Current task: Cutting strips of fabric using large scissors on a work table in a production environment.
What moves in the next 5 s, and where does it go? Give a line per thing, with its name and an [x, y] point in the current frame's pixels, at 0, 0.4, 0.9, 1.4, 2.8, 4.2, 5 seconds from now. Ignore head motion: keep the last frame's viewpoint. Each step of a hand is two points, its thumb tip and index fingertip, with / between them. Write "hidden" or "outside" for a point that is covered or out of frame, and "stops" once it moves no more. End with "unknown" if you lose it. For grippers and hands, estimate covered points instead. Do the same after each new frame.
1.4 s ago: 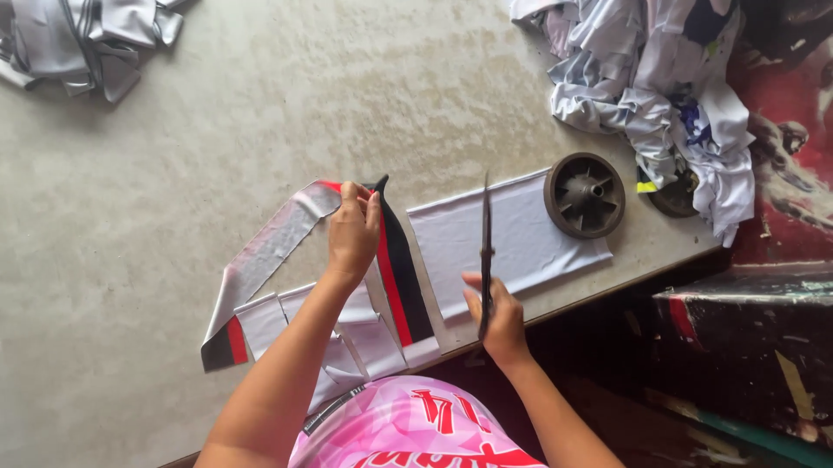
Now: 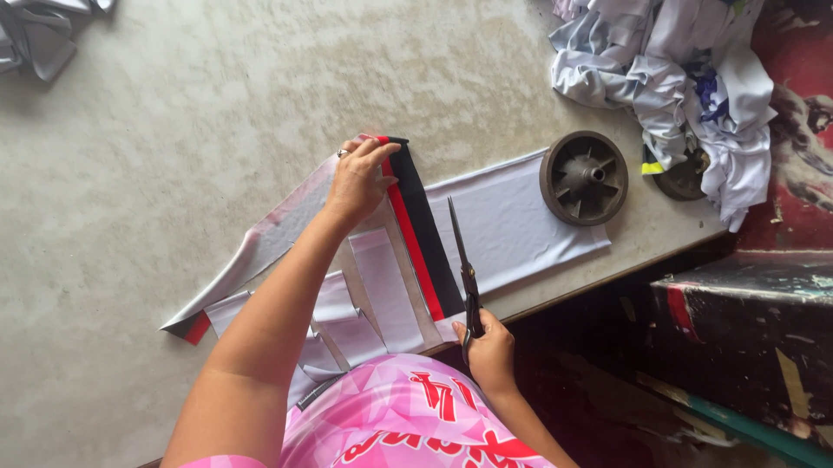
large black scissors: [467, 276] [464, 277] [510, 367] [480, 343] [466, 292] [451, 253] [469, 188]
black and red fabric strip: [405, 189] [404, 186] [404, 180] [404, 179] [403, 179] [403, 172] [437, 181]
left hand: [395, 181]/[398, 149] [391, 192]/[393, 174] [455, 308]/[432, 235] [456, 309]/[432, 233] [457, 309]/[431, 232] [442, 256]/[412, 186] [423, 147]/[411, 131]
right hand: [456, 326]/[466, 331] [453, 327]/[462, 334] [528, 423]/[527, 429] [491, 389]/[499, 407] [471, 339]/[488, 357] [452, 286]/[471, 317] [445, 245]/[449, 232]

